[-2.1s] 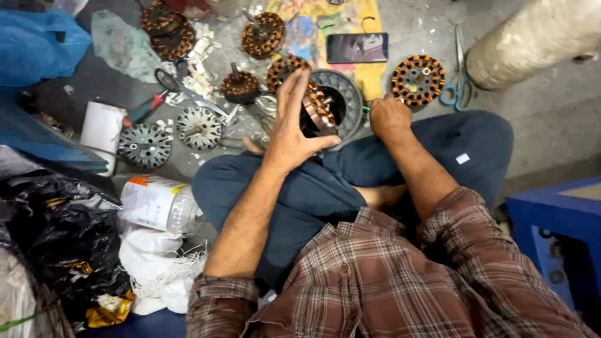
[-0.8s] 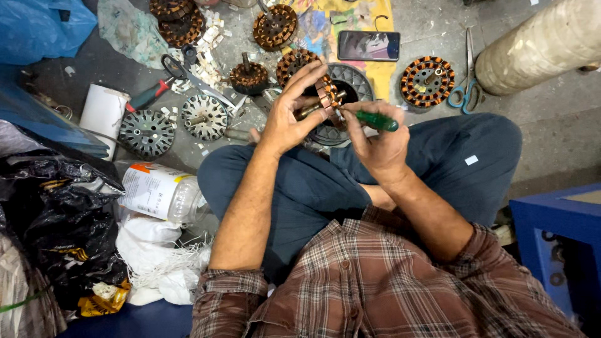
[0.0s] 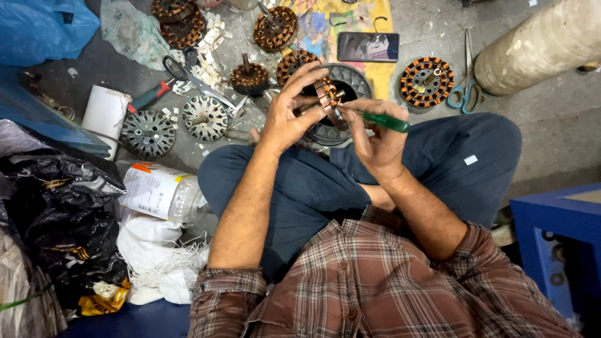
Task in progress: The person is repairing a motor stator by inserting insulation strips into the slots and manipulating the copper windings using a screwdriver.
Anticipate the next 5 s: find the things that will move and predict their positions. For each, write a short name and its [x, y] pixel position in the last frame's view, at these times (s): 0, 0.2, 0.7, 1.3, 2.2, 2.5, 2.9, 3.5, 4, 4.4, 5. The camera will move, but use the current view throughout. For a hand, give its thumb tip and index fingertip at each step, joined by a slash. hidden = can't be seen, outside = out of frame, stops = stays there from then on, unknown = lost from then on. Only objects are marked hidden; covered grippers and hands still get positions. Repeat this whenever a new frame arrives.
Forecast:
copper-wound motor stator with shaft: [330, 100] [330, 102] [325, 99] [326, 90] [329, 97] [329, 98] [329, 98] [330, 98] [332, 93] [341, 94] [333, 97]
green-handled screwdriver: [374, 117] [371, 121] [350, 119] [337, 134] [349, 105] [330, 99] [337, 82] [339, 74] [385, 158] [396, 176] [396, 176]
small white insulation strip: [470, 160] [470, 160] [470, 160] [470, 160] [470, 160] [470, 160] [470, 160] [470, 160] [470, 160] [470, 160] [408, 128]
left hand: [326, 113]/[324, 73] [324, 112]/[325, 73] [324, 111]/[323, 71] [337, 119]/[323, 95] [341, 125]/[323, 93] [342, 124]/[322, 95] [342, 125]/[322, 96] [342, 125]/[320, 97] [339, 119]/[322, 97] [354, 135]/[323, 62] [352, 128]/[315, 63]
right hand: [352, 113]/[373, 106] [350, 116]/[370, 109] [341, 114]/[348, 107] [341, 114]/[346, 112] [348, 97]/[369, 87] [340, 97]/[348, 81] [340, 87]/[350, 67] [342, 87]/[351, 62] [409, 179]/[399, 157] [476, 174]/[490, 166] [470, 165]/[487, 163]

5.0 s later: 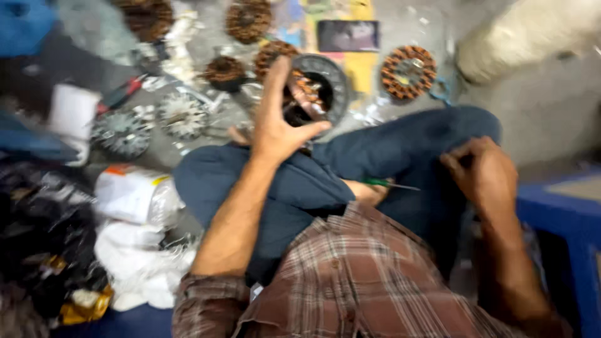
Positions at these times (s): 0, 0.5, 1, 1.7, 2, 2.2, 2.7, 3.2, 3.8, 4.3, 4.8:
small white insulation strip: [386, 123] [321, 97] [314, 93] hidden hidden hidden [308, 94] [306, 98] [305, 100] [302, 101] hidden
left hand: [327, 126]/[284, 60] [298, 107]/[285, 57] [299, 105]/[285, 58] [296, 101]/[289, 62] [299, 101]/[289, 62] [300, 102]/[290, 62] [298, 99]/[289, 63] [298, 111]/[290, 100] [294, 106]/[294, 101] [293, 105]/[288, 105] [281, 97]/[284, 91]
right hand: [444, 157]/[460, 154] [325, 104]/[324, 90] [319, 101]/[321, 91] [322, 104]/[315, 94] [320, 100]/[315, 92] [320, 95]/[316, 91] [318, 92]/[313, 87] [315, 98]/[311, 89] [312, 97]/[307, 94] [310, 101]/[307, 93] [331, 87]/[334, 79]

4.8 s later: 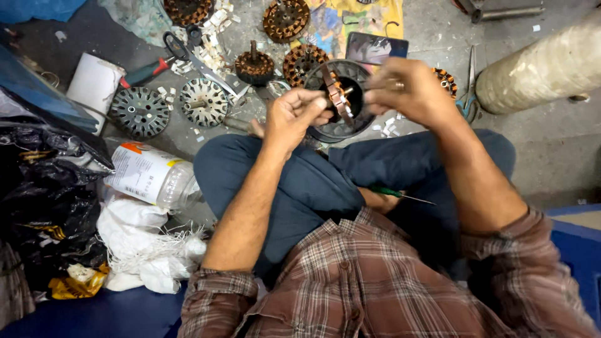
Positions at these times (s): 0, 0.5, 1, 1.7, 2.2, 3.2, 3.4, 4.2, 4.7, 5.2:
green-handled screwdriver: [400, 194] [400, 194] [400, 194] [400, 167] [409, 108] [406, 120] [395, 121] [384, 103] [391, 87] [416, 71]
left hand: [320, 100]/[323, 95] [362, 133]/[328, 54] [354, 138]/[336, 59] [335, 114]/[334, 65] [333, 112]/[336, 67] [332, 113]/[336, 73] [334, 114]/[337, 74] [346, 123]/[327, 112] [348, 126]/[338, 105] [348, 122]/[335, 101]
right hand: [371, 98]/[375, 91] [408, 128]/[404, 119] [411, 109]/[408, 103] [404, 185]/[406, 173] [373, 117]/[390, 110] [363, 118]/[385, 112] [356, 117]/[373, 116] [349, 101]/[362, 93] [352, 97]/[364, 82] [375, 87]/[391, 69]

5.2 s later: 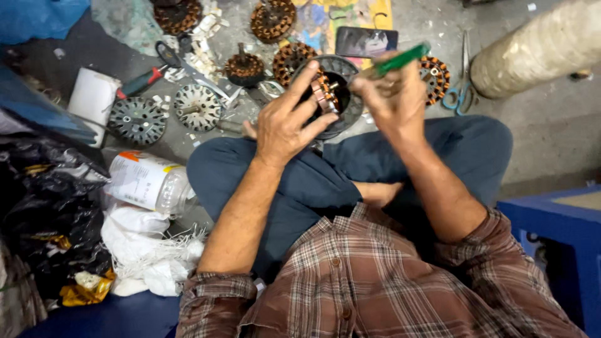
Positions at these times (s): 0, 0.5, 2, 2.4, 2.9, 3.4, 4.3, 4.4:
green-handled screwdriver: [389, 65] [372, 118] stops
small white insulation strip: hidden hidden [361, 149] [363, 155] [355, 149] [353, 144] [353, 116] [355, 107]
small white insulation strip: hidden hidden [360, 149] [361, 155] [353, 150] [350, 144] [327, 115] [313, 101]
left hand: [333, 119]/[319, 98] [305, 93]/[300, 85] [353, 155]/[353, 146] [355, 162]/[356, 156] [349, 156]/[347, 148] [342, 149]/[342, 144] [321, 119]/[324, 112] [312, 106]/[311, 93]
right hand: [360, 80]/[375, 60] [392, 101]/[395, 94] [365, 155]/[369, 142] [368, 158]/[372, 151] [362, 154]/[361, 146] [358, 151]/[355, 138] [357, 122]/[357, 111] [356, 113]/[357, 98]

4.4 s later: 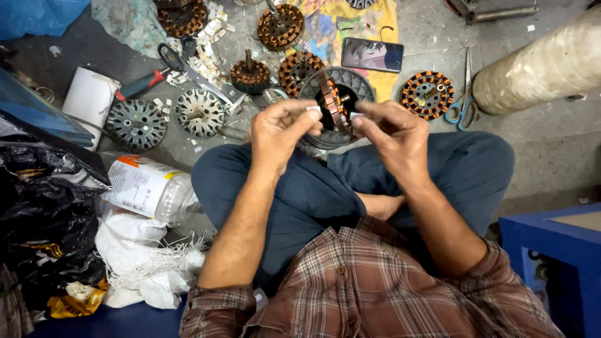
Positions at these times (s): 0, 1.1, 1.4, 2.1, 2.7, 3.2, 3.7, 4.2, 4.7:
small white insulation strip: [356, 116] [344, 108] [342, 109] [341, 109] [337, 108] [336, 105] [336, 109] hidden hidden
small white insulation strip: [314, 110] [320, 67] [319, 68] [320, 69] [311, 90] [313, 93] [314, 96] [311, 94] [305, 96]
left hand: [313, 115]/[312, 101] [329, 116]/[326, 74] [328, 115]/[325, 74] [330, 112]/[326, 75] [324, 114]/[317, 94] [324, 113]/[320, 99] [326, 114]/[323, 100] [323, 110]/[321, 97] [314, 106]/[314, 97]
right hand: [356, 123]/[358, 108] [348, 116]/[355, 112] [347, 120]/[348, 114] [347, 115]/[350, 108] [345, 112]/[340, 98] [344, 110]/[341, 99] [344, 110]/[343, 104] [337, 112]/[339, 104] [345, 102]/[349, 87]

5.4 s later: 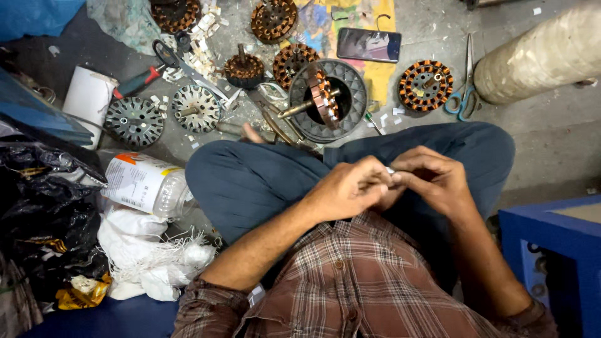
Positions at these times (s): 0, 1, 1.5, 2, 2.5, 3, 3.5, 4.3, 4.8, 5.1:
copper-wound motor stator with shaft: [323, 97] [323, 97] [322, 96] [326, 95] [337, 96] [330, 96] [323, 94] [337, 98] stops
green-handled screwdriver: [375, 124] [375, 124] [388, 111] [405, 95] [387, 115] [361, 110] [336, 88] [409, 95] [379, 121] [372, 122]
small white insulation strip: [390, 171] [473, 178] stops
left hand: [385, 189]/[387, 177] [338, 137]/[318, 49] [342, 132]/[315, 53] [324, 123]/[318, 55] [338, 115]/[323, 51] [340, 116]/[323, 51] [333, 112]/[325, 56] [326, 112]/[326, 59] [331, 109]/[328, 55] [334, 108]/[328, 55]
right hand: [396, 176]/[395, 167] [418, 153]/[422, 145] [368, 113]/[370, 105] [390, 97]/[400, 88] [365, 116]/[382, 105] [347, 108]/[368, 97] [333, 100]/[344, 81] [392, 98]/[411, 85] [358, 117]/[377, 109] [354, 117]/[371, 110]

